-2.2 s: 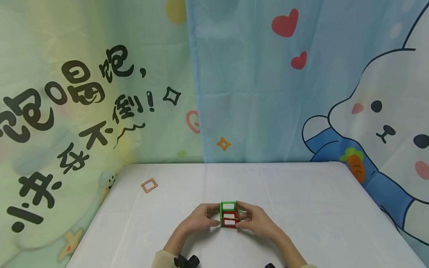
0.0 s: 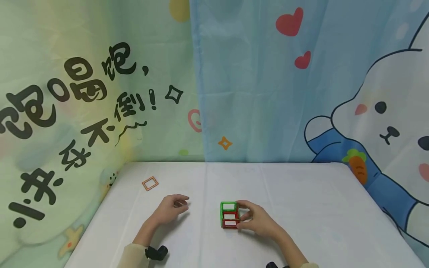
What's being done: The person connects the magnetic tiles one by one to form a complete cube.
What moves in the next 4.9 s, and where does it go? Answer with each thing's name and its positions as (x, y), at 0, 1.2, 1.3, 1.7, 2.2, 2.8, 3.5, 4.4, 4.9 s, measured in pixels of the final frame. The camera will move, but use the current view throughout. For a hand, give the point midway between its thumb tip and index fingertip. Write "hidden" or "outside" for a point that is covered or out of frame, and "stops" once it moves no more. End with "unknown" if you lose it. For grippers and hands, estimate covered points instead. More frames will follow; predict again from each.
orange square magnetic tile: (150, 183) (150, 183) (150, 184) (150, 184) (156, 184) (176, 187) (198, 199) (227, 208) (230, 209)
left hand: (205, 198) (166, 182) (166, 182) (164, 181) (170, 178) (188, 181) (210, 190) (237, 196) (240, 197)

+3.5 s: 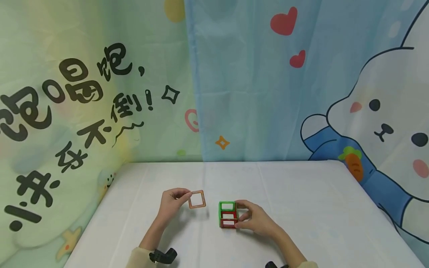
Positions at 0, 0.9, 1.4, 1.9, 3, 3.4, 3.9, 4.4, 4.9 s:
orange square magnetic tile: (196, 199) (225, 207) (228, 208) stops
left hand: (208, 189) (235, 195) (237, 196) (238, 197) (237, 206) stops

